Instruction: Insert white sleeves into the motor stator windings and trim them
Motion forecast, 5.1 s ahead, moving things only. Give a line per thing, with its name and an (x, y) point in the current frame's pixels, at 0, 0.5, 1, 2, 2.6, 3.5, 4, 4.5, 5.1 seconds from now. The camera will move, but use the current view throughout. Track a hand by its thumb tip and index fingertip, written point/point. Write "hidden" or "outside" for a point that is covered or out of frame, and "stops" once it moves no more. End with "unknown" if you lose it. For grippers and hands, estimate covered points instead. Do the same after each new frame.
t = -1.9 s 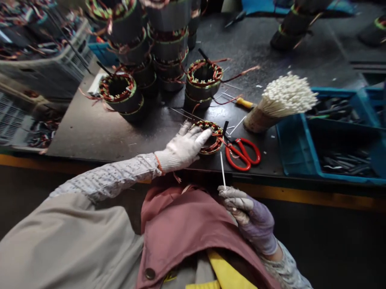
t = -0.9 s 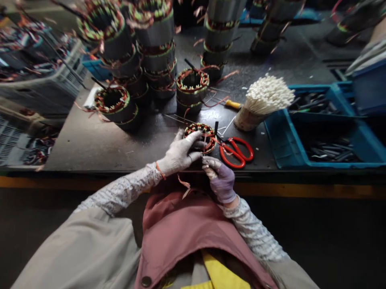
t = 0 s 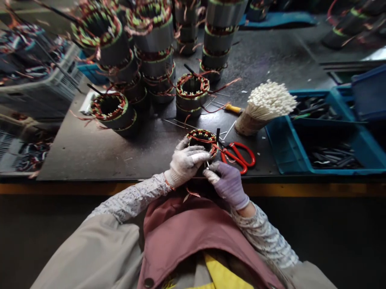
thin white sleeve: (207, 165) (207, 164) (208, 162) (207, 162) (207, 159) (243, 163) stops
left hand: (206, 158)/(211, 158) (206, 158)/(211, 157) (206, 159)/(211, 157) (204, 158)/(210, 157) (204, 163)/(208, 146) (189, 160)/(204, 159) (196, 162)/(206, 161) (200, 166)/(207, 158) (204, 162)/(208, 148)
right hand: (205, 165)/(205, 167) (206, 167)/(205, 170) (204, 163)/(204, 166) (203, 161)/(204, 165) (214, 176)/(214, 184) (274, 100)/(276, 97) unknown

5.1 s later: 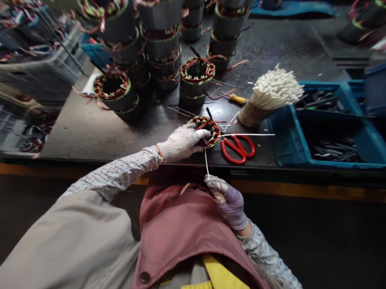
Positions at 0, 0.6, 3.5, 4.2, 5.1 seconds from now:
thin white sleeve: (206, 163) (207, 151) (240, 125) stops
thin white sleeve: hidden hidden hidden (209, 164) (204, 151)
left hand: (203, 148)/(208, 134) (206, 144)/(210, 144) (202, 150)/(205, 142) (203, 149)/(208, 137) (203, 144)/(205, 134)
right hand: (212, 187)/(207, 182) (207, 153)/(206, 154) unknown

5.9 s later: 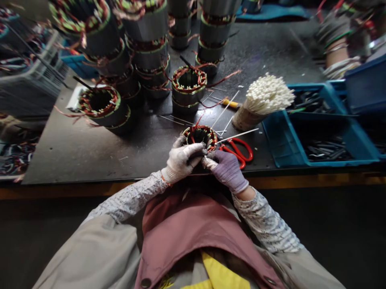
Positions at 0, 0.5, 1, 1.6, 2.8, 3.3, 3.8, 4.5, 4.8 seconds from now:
copper-wound motor stator: (200, 142) (201, 146) (198, 143) (197, 146) (196, 139) (165, 125) (81, 83) (78, 85) (78, 85)
copper-wound motor stator: (189, 84) (189, 84) (189, 84) (189, 84) (189, 84) (189, 84) (189, 84) (197, 88) (196, 148)
red-handled scissors: (235, 149) (235, 149) (235, 149) (243, 179) (233, 154) hidden hidden (240, 152) (240, 152)
thin white sleeve: (206, 156) (210, 171) (216, 166) (222, 161) hidden hidden hidden hidden hidden
left hand: (201, 156)/(203, 146) (202, 158)/(204, 144) (201, 163)/(203, 154) (199, 158)/(200, 148) (207, 156)/(215, 140) (170, 133)/(170, 108) (103, 100)/(93, 71) (202, 108)/(207, 77) (189, 160)/(204, 158)
right hand: (202, 158)/(204, 161) (212, 182)/(213, 183) unknown

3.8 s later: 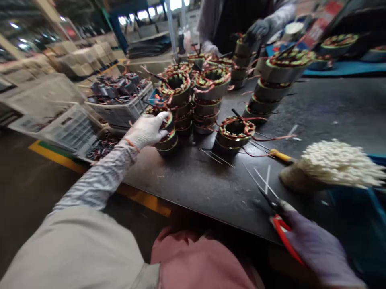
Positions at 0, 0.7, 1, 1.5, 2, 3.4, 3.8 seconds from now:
copper-wound motor stator: (236, 133) (243, 143) (229, 193) (229, 191) (232, 193) (232, 190) (237, 187)
thin white sleeve: hidden hidden hidden (330, 194) (245, 237) (244, 203) (260, 189)
left hand: (166, 133)/(167, 115) (244, 162)/(254, 137) (219, 203)/(236, 207) (226, 213)/(228, 204) (223, 210)/(235, 193) (234, 209)/(242, 203) (230, 204)/(241, 201)

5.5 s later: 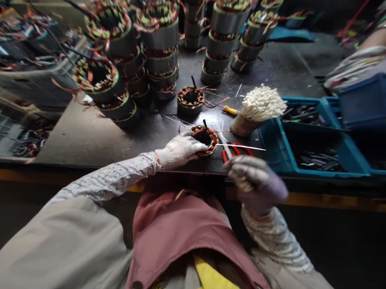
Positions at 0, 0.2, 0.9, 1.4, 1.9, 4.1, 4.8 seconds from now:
thin white sleeve: hidden (212, 170) (207, 170) (203, 163) (206, 156) (237, 144) (237, 144)
thin white sleeve: hidden hidden hidden hidden hidden (224, 150) (208, 169)
left hand: (199, 157)/(208, 148) (201, 157)/(207, 147) (201, 156)/(207, 144) (202, 152)/(206, 137) (204, 152)/(210, 152) (195, 151)/(204, 150) (200, 155)/(205, 145)

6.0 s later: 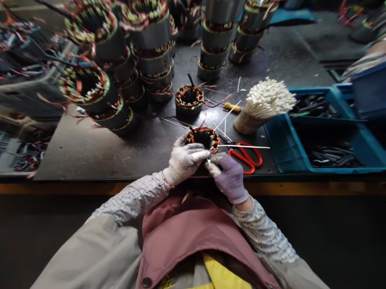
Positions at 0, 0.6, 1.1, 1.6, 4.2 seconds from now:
copper-wound motor stator: (202, 144) (202, 143) (203, 143) (200, 146) (68, 65)
thin white sleeve: (209, 161) (209, 162) (215, 165) (239, 147) hidden
left hand: (206, 156)/(210, 156) (206, 157)/(211, 156) (205, 158)/(210, 153) (200, 165)/(202, 144) (83, 82)/(62, 36)
right hand: (208, 162)/(208, 164) (207, 160)/(207, 162) (223, 173)/(219, 181) (242, 152)/(243, 144) unknown

